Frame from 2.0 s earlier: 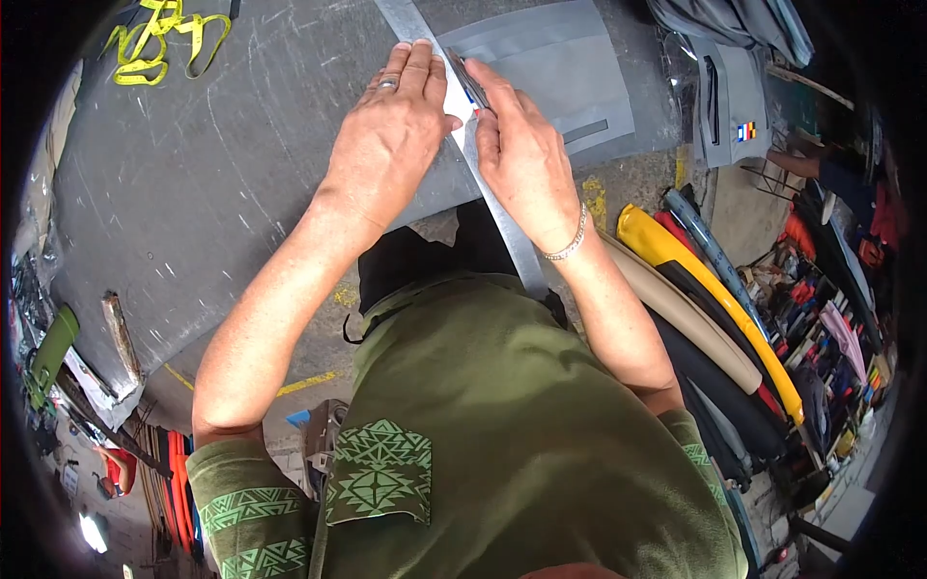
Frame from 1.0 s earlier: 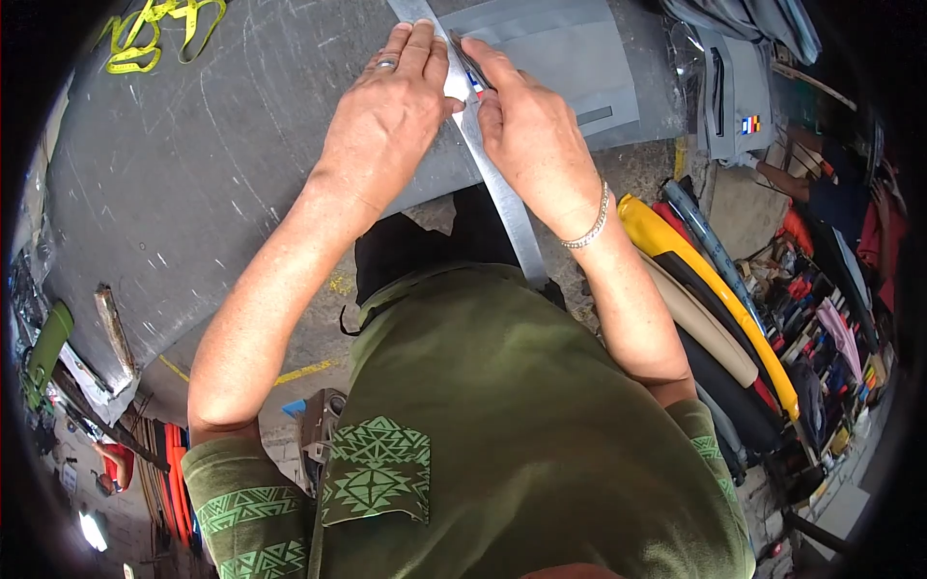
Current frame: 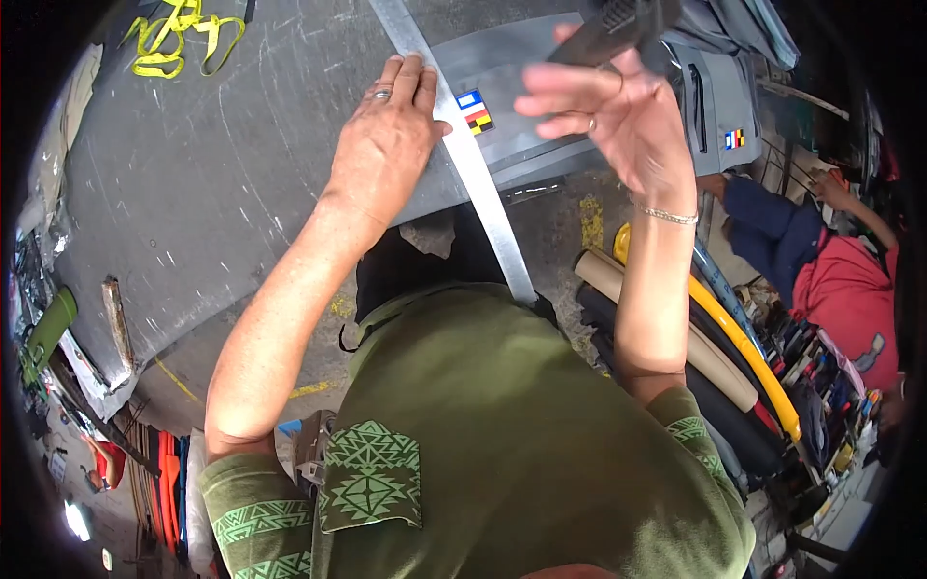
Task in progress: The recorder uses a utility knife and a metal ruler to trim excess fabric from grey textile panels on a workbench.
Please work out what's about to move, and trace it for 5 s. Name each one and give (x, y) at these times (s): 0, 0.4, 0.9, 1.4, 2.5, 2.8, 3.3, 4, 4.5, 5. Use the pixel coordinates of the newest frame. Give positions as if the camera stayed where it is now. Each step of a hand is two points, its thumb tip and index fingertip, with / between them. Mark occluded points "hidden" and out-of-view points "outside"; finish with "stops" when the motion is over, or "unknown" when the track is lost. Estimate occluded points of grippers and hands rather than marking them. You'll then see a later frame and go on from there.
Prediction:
long metal ruler: (443, 98) (445, 102) (442, 97) (445, 98) (446, 101) (446, 101) (444, 102) (426, 61) outside outside
utility knife: (616, 29) outside (436, 31) (436, 40) (435, 51) (429, 51) (430, 52) (507, 255) (618, 155) (542, 51)
grey fabric panel with flag patch: (510, 98) (510, 98) (510, 98) (510, 98) (510, 98) (510, 98) (510, 98) (510, 98) (510, 113) (396, 143)
left hand: (448, 123)/(433, 70) (444, 124)/(428, 72) (445, 126)/(429, 73) (445, 126)/(432, 72) (447, 125)/(432, 72) (446, 127)/(432, 74) (443, 130)/(429, 74) (428, 95)/(413, 52) (423, 83)/(411, 66) (320, 125)/(290, 87)
right hand: (653, 76)/(559, 27) outside outside outside outside outside outside (492, 248)/(522, 221) (572, 124)/(613, 122) (515, 40)/(540, 7)

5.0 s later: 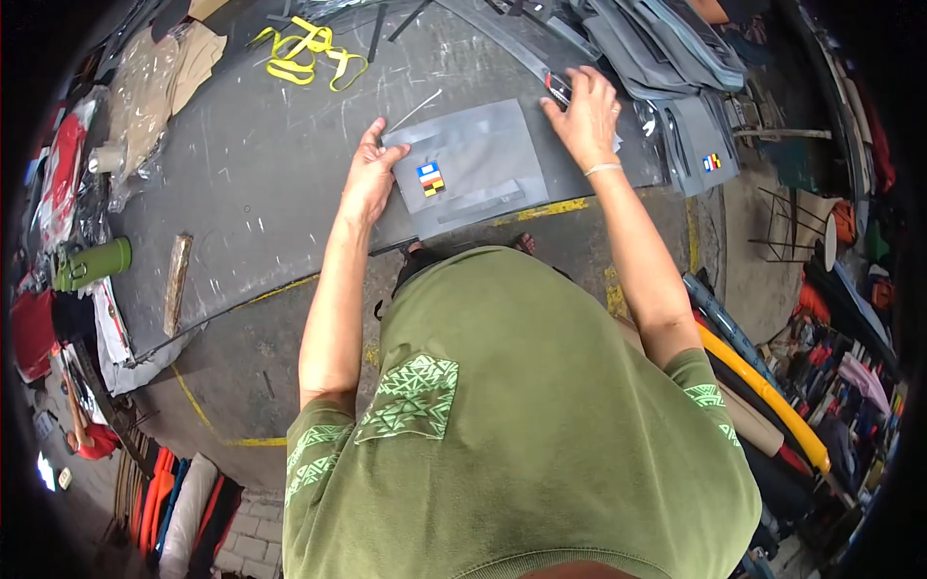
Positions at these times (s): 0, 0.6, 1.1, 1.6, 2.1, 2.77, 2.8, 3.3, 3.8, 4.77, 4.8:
long metal ruler: (500, 35) (609, 143) stops
utility knife: (562, 91) (536, 98) (536, 98) (536, 98) (573, 95) (585, 96) (589, 94) (552, 93) (545, 106) (563, 121) (565, 124)
grey fabric panel with flag patch: (469, 164) (469, 176) (482, 162) (468, 162) (468, 162) (480, 164) (480, 164) (476, 177) (477, 179) stops
narrow grey fabric strip: hidden (447, 132) (487, 112) (460, 98) (460, 104) (461, 112) (461, 112) (466, 125) (465, 135) (477, 127) (479, 128)
left hand: (412, 148)/(388, 120) (429, 144)/(410, 111) (438, 147)/(415, 113) (463, 122)/(435, 88) (449, 84)/(464, 96) (473, 122)/(463, 114) (475, 122)/(464, 115) (477, 128)/(471, 123) (483, 138)/(483, 129) (484, 125)/(475, 128) (486, 125)/(476, 129)
right hand: (548, 104)/(564, 80) (454, 144)/(457, 133) (575, 61)/(572, 60) (470, 92)/(468, 84) (577, 99)/(595, 95) (517, 139)/(545, 105) (516, 134)/(542, 105) (496, 131)/(507, 120) (496, 135)/(507, 123) (514, 113)/(517, 114) (516, 117)/(518, 115)

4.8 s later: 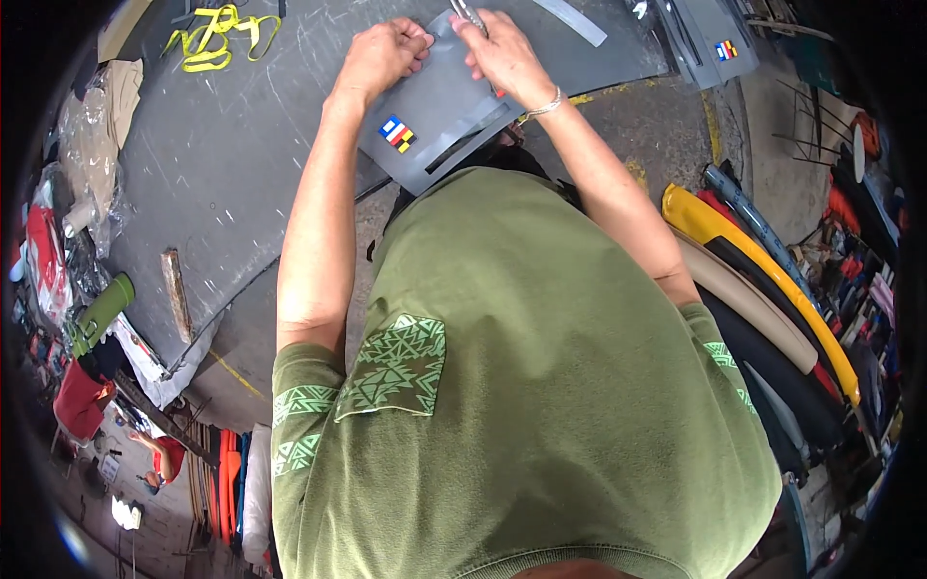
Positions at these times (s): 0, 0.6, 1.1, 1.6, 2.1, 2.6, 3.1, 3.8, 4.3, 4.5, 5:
utility knife: (472, 22) (488, 73) (483, 75) (485, 78) (489, 78) (485, 75) (494, 76) (498, 81) (497, 75) (490, 53) (550, 142)
narrow grey fabric strip: (429, 43) (425, 40) (424, 42) (425, 40) (415, 38) (413, 38) (416, 38) (423, 34) (415, 30) (379, 31) hidden
left hand: (435, 38)/(426, 45) (421, 41)/(422, 49) (424, 39)/(427, 47) (426, 38)/(428, 47) (435, 43)/(419, 37) (431, 42)/(427, 44) (433, 41)/(428, 45) (426, 39)/(428, 40) (420, 32)/(414, 35) (416, 12)/(424, 16) (313, 3)/outside
right hand: (465, 21)/(470, 19) (458, 62)/(466, 50) (456, 63)/(467, 51) (461, 58)/(469, 50) (460, 55)/(472, 52) (460, 61)/(469, 54) (465, 58)/(476, 53) (461, 36)/(483, 7) (462, 33)/(485, 5) (459, 34)/(485, 13) (529, 89)/(534, 89)

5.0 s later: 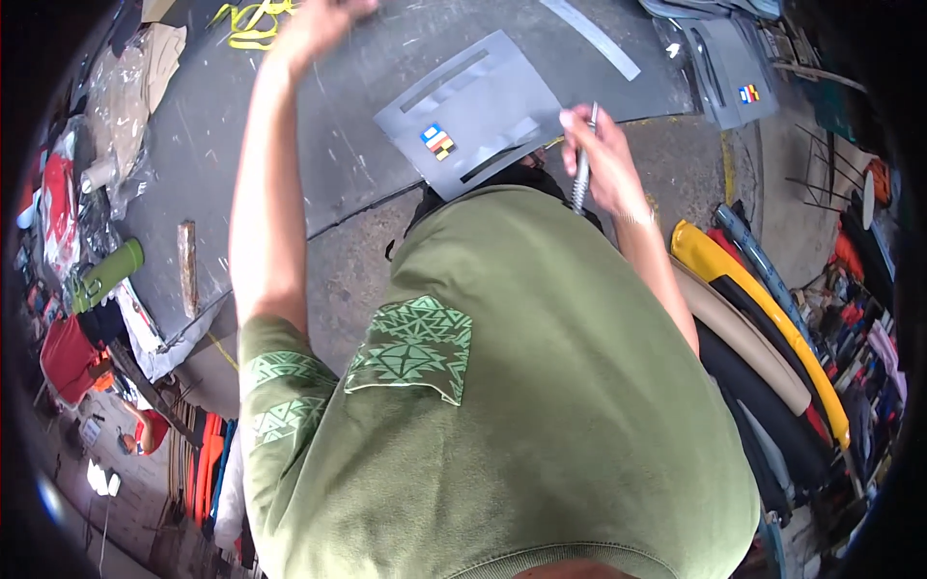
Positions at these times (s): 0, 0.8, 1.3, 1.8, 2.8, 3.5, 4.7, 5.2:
utility knife: (584, 166) (542, 51) outside hidden (556, 160) (564, 157) (553, 165) (559, 158)
grey fabric panel with flag patch: (472, 113) (453, 99) (399, 5) (393, 23) (475, 80) (478, 71) stops
left hand: (364, 0)/outside (361, 77)/(366, 65) (194, 95)/(186, 48) (188, 85)/(179, 56) (455, 107)/(423, 47) (377, 70)/(352, 44) (391, 68)/(375, 43) (392, 69)/(374, 44)
right hand: (563, 113)/(566, 113) (522, 58)/(541, 53) outside outside (552, 166)/(552, 143) (562, 164)/(575, 138) (555, 180)/(564, 168) (559, 170)/(568, 162)

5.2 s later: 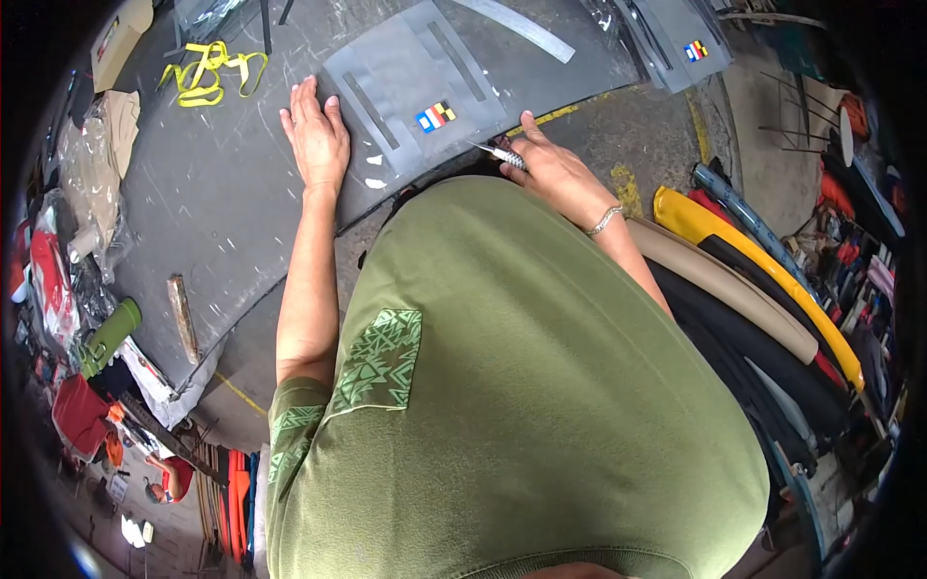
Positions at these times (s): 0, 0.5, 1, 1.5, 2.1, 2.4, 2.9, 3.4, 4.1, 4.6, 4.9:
utility knife: (507, 156) (553, 93) (547, 32) (542, 19) (568, 34) stops
grey fabric panel with flag patch: (414, 85) (414, 85) (414, 85) (414, 85) (414, 85) (438, 120) (515, 102) (699, 65) (697, 41) (689, 16) (680, 19)
left hand: (337, 98)/(316, 77) (330, 100)/(322, 80) (317, 103)/(303, 87) (320, 100)/(308, 84) (385, 56)/(367, 25) (412, 96)/(393, 62) (450, 98)/(440, 60) outside outside outside outside
right hand: (511, 168)/(520, 158) (542, 100)/(549, 97) (554, 51)/(557, 11) (556, 38)/(548, 18) (478, 173)/(473, 170) (477, 157)/(482, 150) (575, 139)/(594, 113) (705, 113)/(714, 99) (701, 82)/(694, 72) (696, 39)/(685, 33) (695, 59)/(696, 59)

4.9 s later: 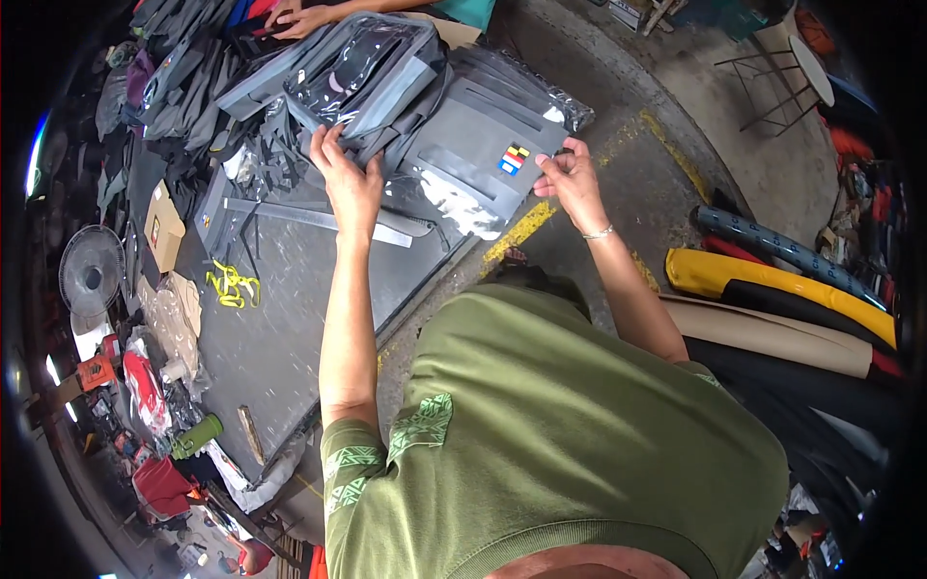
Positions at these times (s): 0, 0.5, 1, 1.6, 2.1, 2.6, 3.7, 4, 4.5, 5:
long metal ruler: (306, 217) (306, 217) (306, 217) (306, 217) (306, 217) (306, 217) (280, 222) (276, 224) (305, 241) (305, 238)
utility knife: (403, 223) (403, 223) (403, 223) (403, 223) (403, 223) (403, 223) (410, 205) (415, 237) (454, 309) (457, 299)
stack of grey bag pieces: (369, 84) (373, 94) (370, 114) stops
left hand: (383, 152)/(344, 124) (395, 160)/(353, 130) (380, 199)/(327, 184) (374, 246)/(348, 240) (374, 247)/(348, 241) (385, 244)/(358, 237) (250, 252)/(249, 246) (227, 224)/(222, 225) (235, 213)/(224, 221) (235, 213)/(221, 216)
right hand: (541, 154)/(560, 144) (546, 156)/(553, 160) (552, 159)/(564, 162) (521, 207)/(504, 187) (507, 251)/(501, 244) (484, 272)/(478, 261) (434, 215)/(442, 190) (428, 244)/(437, 210) (468, 314)/(480, 309) (466, 310)/(486, 301)

